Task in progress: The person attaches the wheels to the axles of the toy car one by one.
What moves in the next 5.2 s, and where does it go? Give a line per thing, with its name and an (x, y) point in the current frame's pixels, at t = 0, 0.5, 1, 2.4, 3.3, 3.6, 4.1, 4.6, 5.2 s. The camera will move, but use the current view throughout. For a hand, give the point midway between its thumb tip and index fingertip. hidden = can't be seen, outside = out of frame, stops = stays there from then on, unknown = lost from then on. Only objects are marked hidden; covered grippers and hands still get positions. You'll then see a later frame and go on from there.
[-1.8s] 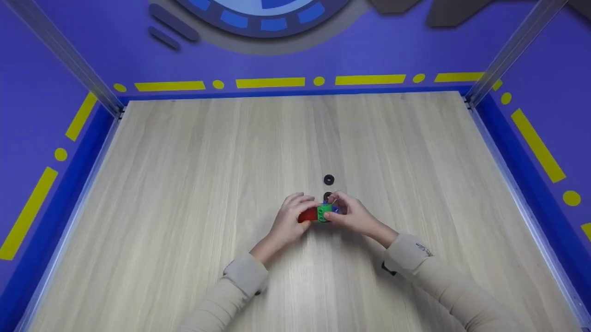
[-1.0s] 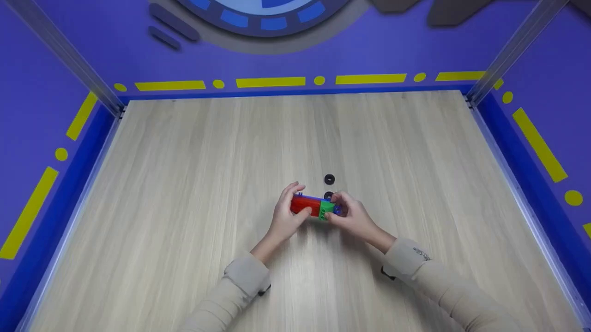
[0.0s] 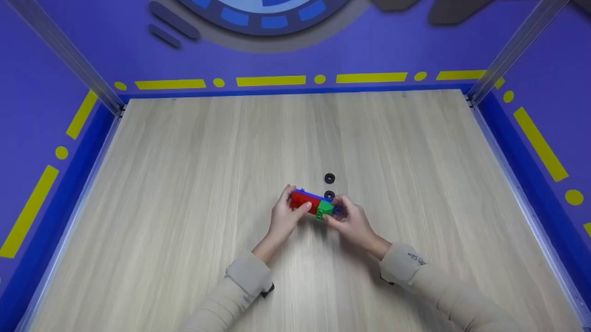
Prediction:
red, green and blue toy car: (314, 205) (311, 205) (308, 206) (299, 208) (300, 206) stops
right hand: (331, 214) (326, 218) (323, 221) (335, 206) (335, 200) (333, 198) (330, 199) stops

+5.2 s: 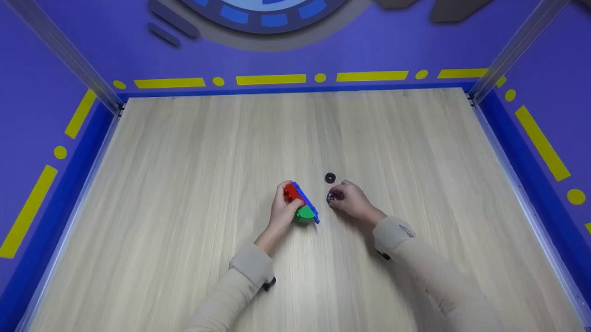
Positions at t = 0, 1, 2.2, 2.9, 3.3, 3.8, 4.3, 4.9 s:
small black toy wheel: (331, 197) (331, 201) (323, 206) (318, 209) stops
right hand: (333, 202) (332, 206) (323, 211) (319, 212) stops

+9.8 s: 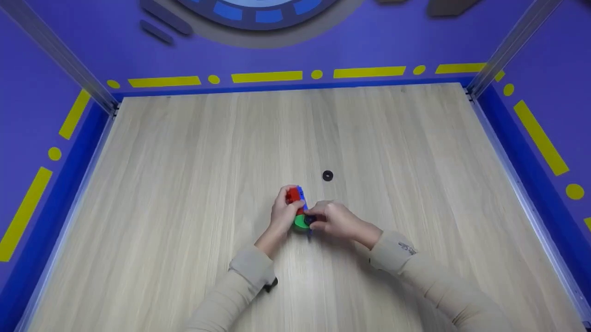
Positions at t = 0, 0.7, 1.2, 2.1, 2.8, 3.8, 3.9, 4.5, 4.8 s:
small black toy wheel: (328, 175) (328, 175) (328, 175) (328, 175) (328, 175) (328, 179) (331, 181) (336, 189) (333, 193)
right hand: (310, 223) (319, 211) (326, 190) (330, 178) (329, 179) (330, 183) (331, 185) (338, 193) (336, 197)

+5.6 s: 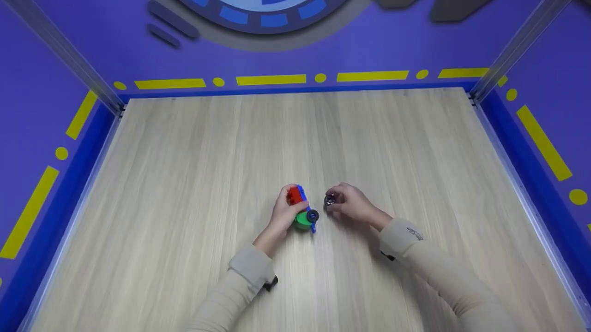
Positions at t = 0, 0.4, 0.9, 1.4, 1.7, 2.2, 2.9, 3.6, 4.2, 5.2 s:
small black toy wheel: (330, 199) (326, 201) (320, 200) (316, 196) stops
left hand: (304, 196) (305, 197) (307, 197) (311, 199) (313, 200) stops
right hand: (330, 205) (327, 206) (320, 205) (316, 202) stops

